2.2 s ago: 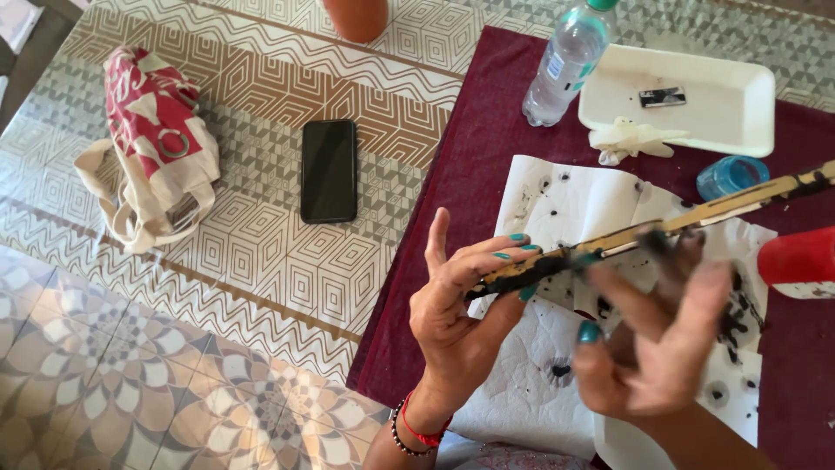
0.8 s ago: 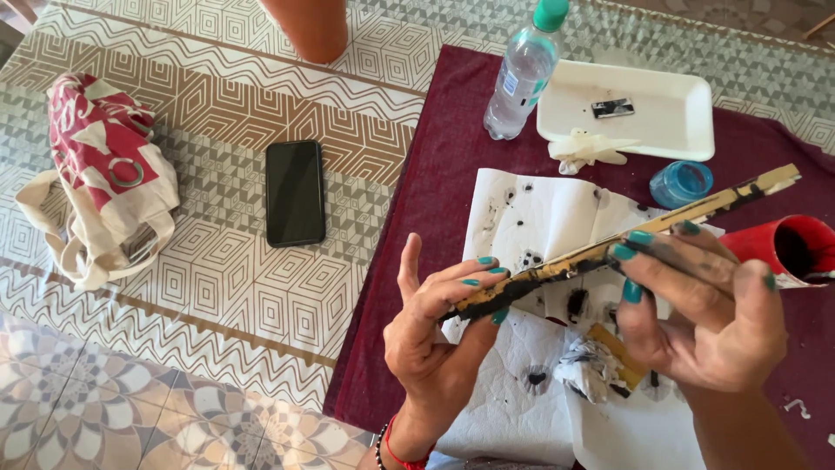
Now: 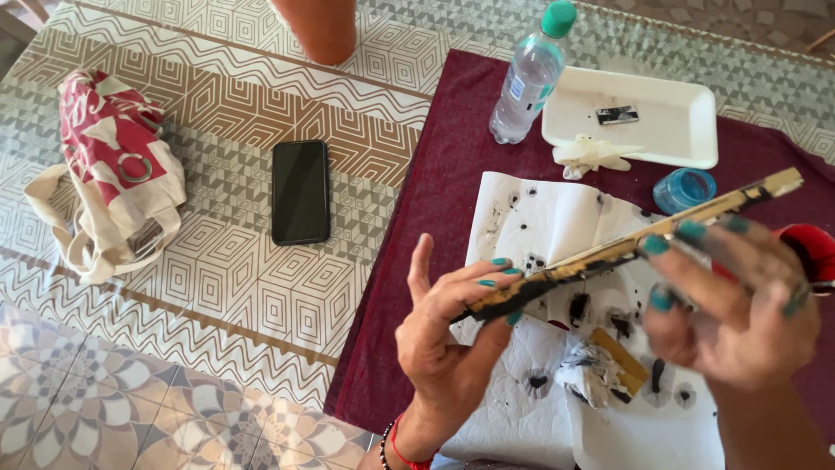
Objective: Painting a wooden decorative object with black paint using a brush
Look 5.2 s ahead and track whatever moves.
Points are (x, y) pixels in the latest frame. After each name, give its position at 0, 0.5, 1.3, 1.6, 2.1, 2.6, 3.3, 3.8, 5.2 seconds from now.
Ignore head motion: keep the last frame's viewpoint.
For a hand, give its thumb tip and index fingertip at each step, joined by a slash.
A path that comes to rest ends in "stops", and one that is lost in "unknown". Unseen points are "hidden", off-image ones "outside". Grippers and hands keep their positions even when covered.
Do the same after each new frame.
black-painted wooden cutout: (631, 248) (624, 245) (652, 249) (664, 246) (671, 253) (659, 256) (610, 261) (634, 258) (653, 251)
left hand: (511, 305)/(496, 295) (505, 304)/(495, 296) (513, 306)/(497, 303) (508, 300)/(488, 296) (510, 306)/(491, 299) (501, 302)/(489, 290) (462, 289)/(446, 280) (486, 295)/(470, 278) (488, 297)/(476, 285)
right hand: (653, 312)/(685, 270) (588, 310)/(579, 311) (643, 320)/(655, 305) (634, 327)/(676, 292) (620, 322)/(648, 306) (604, 307)/(629, 288) (603, 285)/(711, 260) (584, 283)/(701, 257) (539, 327)/(602, 267)

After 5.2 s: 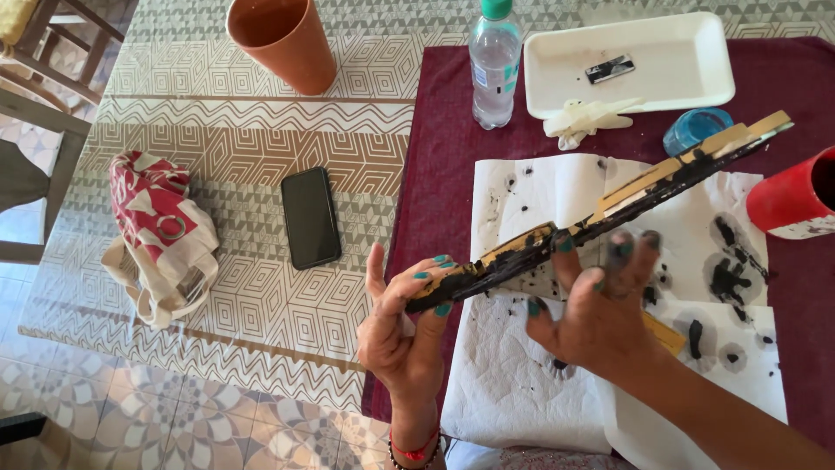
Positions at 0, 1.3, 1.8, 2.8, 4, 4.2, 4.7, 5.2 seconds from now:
right hand: (532, 313)/(577, 245) (581, 325)/(609, 252) (578, 321)/(602, 264) (565, 355)/(613, 270) (588, 296)/(587, 236) (568, 309)/(568, 301) (603, 283)/(586, 232) (590, 308)/(575, 291)

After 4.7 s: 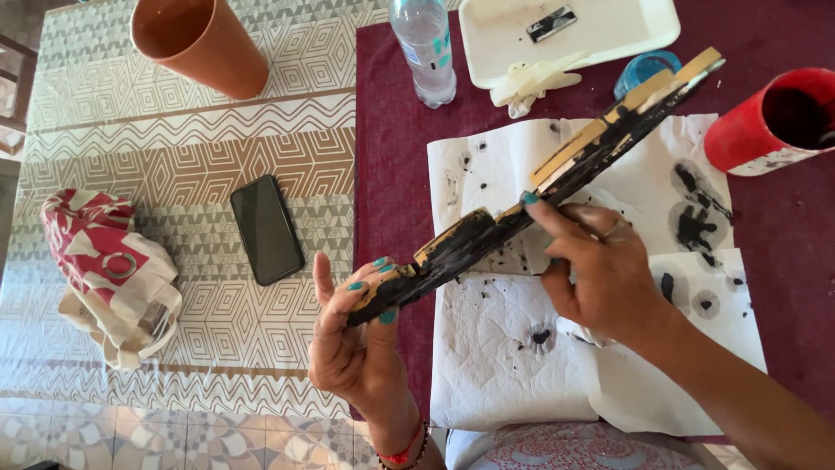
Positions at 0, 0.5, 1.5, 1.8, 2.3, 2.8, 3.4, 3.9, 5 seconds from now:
black-painted wooden cutout: (538, 205) (535, 206) (523, 209) (519, 209) (536, 206) (539, 208) (536, 208) (535, 209) (528, 214)
right hand: (561, 256)/(535, 207) (551, 284)/(535, 268) (609, 234)/(656, 215) (587, 255)/(608, 206) (575, 273)/(603, 237) (548, 255)/(567, 231) (531, 263)/(556, 244) (515, 268)/(539, 255) (607, 238)/(640, 239)

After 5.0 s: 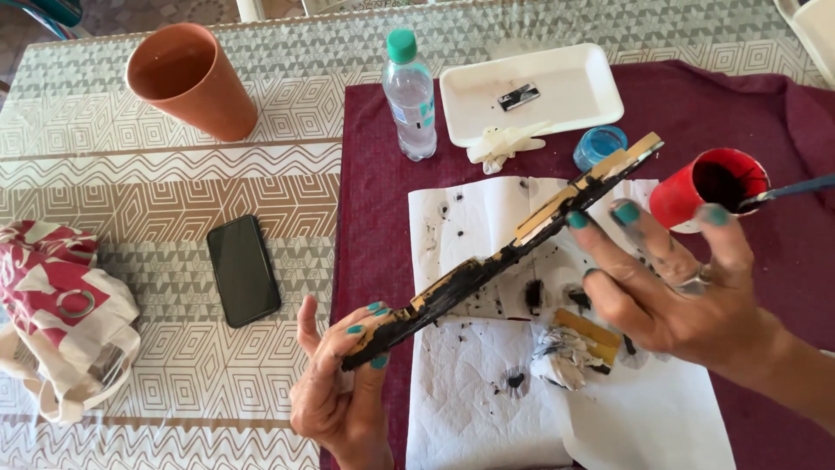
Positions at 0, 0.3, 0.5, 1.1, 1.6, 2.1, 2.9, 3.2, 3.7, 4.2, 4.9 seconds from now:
black-painted wooden cutout: (509, 256) (511, 255) (510, 255) (511, 255) (511, 257) (512, 260) (515, 259) (513, 258) (513, 261) (508, 255) (485, 252)
left hand: (382, 347)/(364, 339) (380, 350)/(364, 340) (381, 348)/(363, 340) (382, 350)/(365, 343) (381, 346)/(364, 340) (383, 352)/(364, 341) (380, 349)/(363, 338) (380, 350)/(361, 338) (379, 349)/(361, 339) (371, 335)/(353, 325) (360, 326)/(342, 311)
right hand: (576, 279)/(603, 281) (619, 272)/(630, 281) (607, 270)/(607, 274) (604, 256)/(612, 269) (628, 229)/(627, 252) (622, 225)/(628, 238) (628, 271)/(633, 272) (670, 244)/(697, 197) (684, 235)/(716, 179) (601, 270)/(597, 238) (554, 266)/(562, 267)

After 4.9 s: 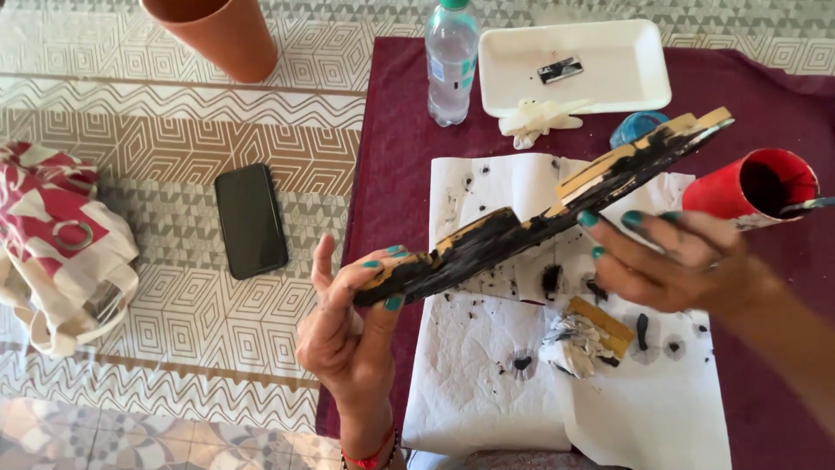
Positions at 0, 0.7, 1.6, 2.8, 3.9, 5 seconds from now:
left hand: (395, 292)/(376, 275) (393, 295)/(377, 280) (397, 288)/(383, 278) (384, 294)/(366, 285) stops
right hand: (593, 253)/(603, 255) (584, 256)/(615, 264) (544, 307)/(566, 292) (669, 268)/(679, 242) (634, 210)/(671, 202) (691, 239)/(709, 227)

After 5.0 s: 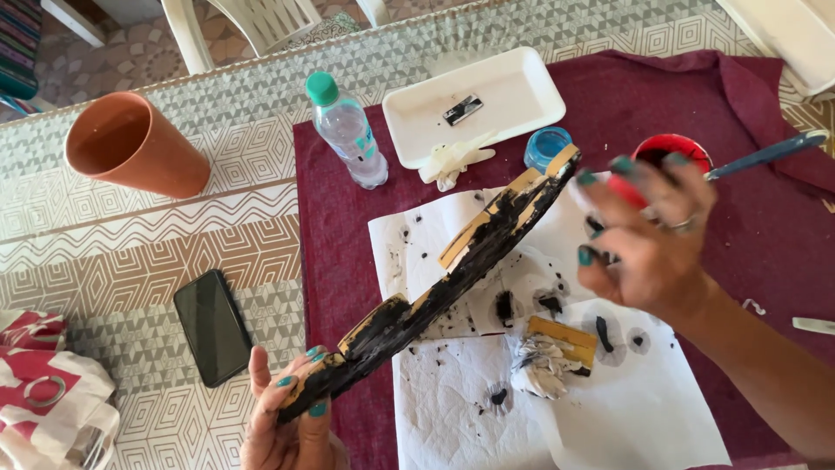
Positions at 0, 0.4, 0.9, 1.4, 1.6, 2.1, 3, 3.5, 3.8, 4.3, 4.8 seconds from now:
left hand: (316, 397)/(295, 390) (312, 395)/(288, 387) (312, 396)/(287, 395) (312, 401)/(281, 395) (310, 396)/(279, 390) (303, 381)/(281, 378) (305, 385)/(277, 379) (307, 381)/(277, 376) (302, 377)/(282, 374) (303, 378)/(288, 377) (307, 381)/(286, 381)
right hand: (573, 263)/(596, 241) (561, 254)/(583, 236) (554, 245)/(569, 251) (543, 273)/(561, 268) (545, 266)/(561, 270) (515, 286)/(571, 227) (496, 278)/(552, 225) (569, 270)/(574, 226) (495, 311)/(546, 252) (474, 315)/(516, 258) (467, 313)/(513, 256)

